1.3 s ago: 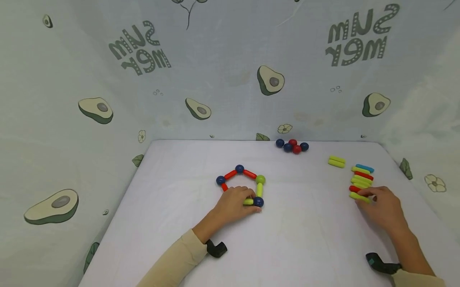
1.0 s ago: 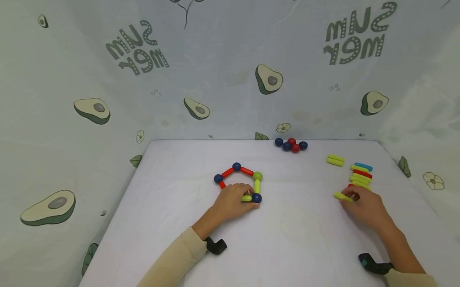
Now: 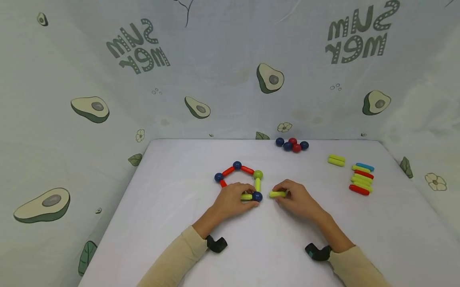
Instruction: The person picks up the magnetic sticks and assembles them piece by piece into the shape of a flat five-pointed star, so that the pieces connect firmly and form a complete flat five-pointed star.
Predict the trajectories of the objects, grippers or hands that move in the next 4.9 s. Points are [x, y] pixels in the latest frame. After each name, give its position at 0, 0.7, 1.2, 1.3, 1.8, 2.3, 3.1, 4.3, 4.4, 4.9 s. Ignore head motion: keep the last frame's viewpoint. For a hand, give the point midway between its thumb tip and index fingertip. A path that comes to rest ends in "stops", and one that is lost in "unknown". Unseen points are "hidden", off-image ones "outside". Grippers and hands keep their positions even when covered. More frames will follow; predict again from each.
yellow-green magnetic stick: [278, 194] [268, 200] stops
red magnetic stick: [359, 190] [359, 190] [359, 190] [360, 189] [359, 190] [329, 185] [280, 180] [267, 179] stops
right hand: [285, 196] [290, 193] [354, 187] [363, 188] [370, 194] [336, 188] [286, 182] [304, 149] [304, 149] [311, 155]

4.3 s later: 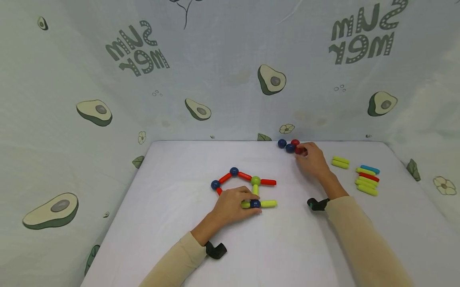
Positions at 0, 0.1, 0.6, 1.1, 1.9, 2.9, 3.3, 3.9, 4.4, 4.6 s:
yellow-green magnetic stick: [269, 204] [269, 204] [269, 204] [269, 204] [269, 204] [269, 201] [268, 197] [267, 198] [260, 204] [257, 205]
red magnetic stick: [268, 182] [268, 182] [268, 182] [268, 182] [268, 182] [267, 184] [267, 184] [267, 186] [266, 194] [265, 195]
red magnetic ball: [299, 149] [299, 149] [306, 157] [301, 171] [280, 183] [280, 188] [279, 191] [278, 193] [274, 205] [269, 208]
left hand: [269, 207] [269, 207] [269, 207] [269, 207] [269, 206] [277, 203] [276, 200] [272, 196] [265, 199] [261, 198]
right hand: [306, 152] [307, 151] [314, 158] [310, 171] [290, 185] [289, 189] [288, 192] [307, 186] [369, 188] [381, 192]

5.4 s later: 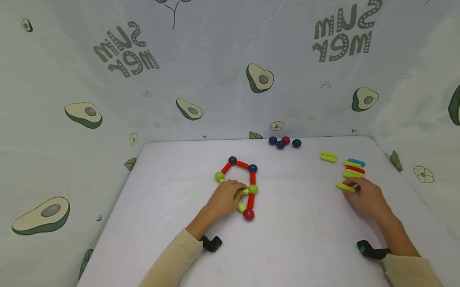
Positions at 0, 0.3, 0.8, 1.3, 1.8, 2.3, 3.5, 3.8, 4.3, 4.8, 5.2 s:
yellow-green magnetic stick: [346, 187] [325, 186] [291, 187] [272, 191] [266, 193] stops
yellow-green magnetic stick: [328, 159] [328, 159] [328, 159] [328, 159] [328, 159] [328, 159] [314, 166] [296, 169] [271, 172] [265, 173] [265, 173]
right hand: [354, 190] [333, 189] [299, 188] [278, 193] [273, 194] [294, 162] [319, 167] [303, 170] [277, 172] [277, 162] [287, 147]

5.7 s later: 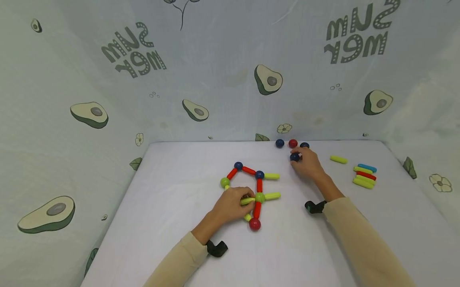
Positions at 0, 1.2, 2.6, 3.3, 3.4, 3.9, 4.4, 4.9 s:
yellow-green magnetic stick: [248, 217] [248, 217] hidden hidden hidden hidden [220, 190] [220, 186]
red magnetic stick: [257, 210] [257, 210] hidden hidden hidden hidden [221, 200] [220, 195]
red magnetic ball: [254, 224] [254, 224] [254, 224] [240, 225] [237, 223] [225, 211] [213, 201] [212, 195]
yellow-green magnetic stick: [272, 196] [272, 196] [271, 192] [268, 200] [267, 203] [254, 210] [252, 214] hidden
yellow-green magnetic stick: [272, 176] [272, 176] [270, 182] [272, 190] [272, 193] [266, 205] [262, 207] [258, 205]
dark blue magnetic ball: [295, 157] [284, 177] [282, 188] [282, 201] [280, 205] [265, 218] [258, 220] [254, 218]
yellow-green magnetic stick: [339, 159] [339, 159] [339, 159] [339, 159] [338, 161] [337, 166] [322, 173] [292, 184]
left hand: [262, 202] [262, 201] [278, 196] [271, 198] [271, 199] [261, 198] [265, 198] [265, 196]
right hand: [301, 158] [292, 178] [290, 189] [328, 166] [337, 163] [344, 166] [326, 173] [297, 185]

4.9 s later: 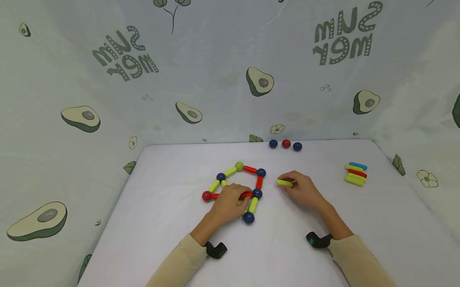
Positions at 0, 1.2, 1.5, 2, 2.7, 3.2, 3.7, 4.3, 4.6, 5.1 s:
yellow-green magnetic stick: [214, 187] [214, 187] [214, 187] [214, 187] [214, 187] [215, 194] [214, 197] stops
red magnetic ball: [207, 196] [207, 197] [207, 197] [207, 197] [207, 197] [209, 206] stops
dark blue magnetic ball: [249, 218] [249, 219] [249, 219] [249, 219] [249, 219] [255, 222] stops
yellow-green magnetic stick: [285, 183] [270, 196] stops
yellow-green magnetic stick: [354, 181] [354, 181] [354, 181] [353, 187] [308, 181] [278, 176] [271, 176] stops
dark blue magnetic ball: [298, 146] [298, 146] [298, 146] [298, 146] [298, 146] [298, 146] [298, 146] [297, 146] [299, 154] [299, 166]
right hand: [291, 184] [321, 182] [358, 180] [365, 190] [315, 181] [283, 177] [287, 166] [307, 146] [306, 152] [307, 166]

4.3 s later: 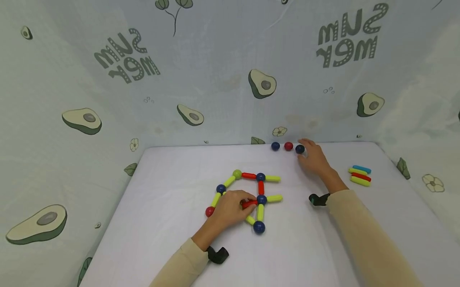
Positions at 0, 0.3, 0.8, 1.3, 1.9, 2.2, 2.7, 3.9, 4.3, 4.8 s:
yellow-green magnetic stick: [216, 200] [216, 200] [216, 200] [216, 200] [216, 200] [216, 200] [216, 200] [214, 196] [221, 177] [223, 174]
red magnetic stick: [219, 215] [219, 215] [219, 215] [219, 215] [219, 215] [219, 215] [219, 215] [221, 219] [222, 199] [219, 194]
red magnetic ball: [210, 212] [210, 212] [210, 212] [210, 212] [210, 212] [210, 212] [210, 212] [206, 206] [210, 180] [212, 175]
yellow-green magnetic stick: [251, 220] [251, 220] [251, 220] [251, 220] [251, 220] [251, 220] hidden hidden hidden [219, 203]
dark blue magnetic ball: [259, 227] [259, 227] [259, 227] [259, 227] [259, 227] [259, 227] [259, 227] [249, 232] [233, 223] [213, 214]
yellow-green magnetic stick: [275, 199] [275, 199] [275, 199] [275, 199] [275, 199] [275, 199] [274, 196] [272, 202] [260, 216] [255, 221]
yellow-green magnetic stick: [273, 179] [273, 179] [273, 179] [273, 179] [273, 179] [273, 180] [273, 182] [273, 191] [271, 208] [265, 214]
dark blue magnetic ball: [300, 149] [302, 157] [302, 169] [292, 178] [286, 180] [286, 181] [285, 186] [284, 200] [274, 222] [264, 229]
yellow-green magnetic stick: [360, 181] [360, 181] [360, 181] [360, 181] [360, 181] [360, 181] [360, 181] [360, 181] [360, 183] [347, 186]
left hand: [265, 204] [265, 205] [265, 204] [265, 206] [271, 199] [284, 202] [282, 200] [272, 200] [263, 208] [267, 205]
right hand: [309, 149] [309, 155] [310, 169] [301, 178] [295, 180] [295, 182] [294, 187] [373, 183] [376, 186] [358, 190]

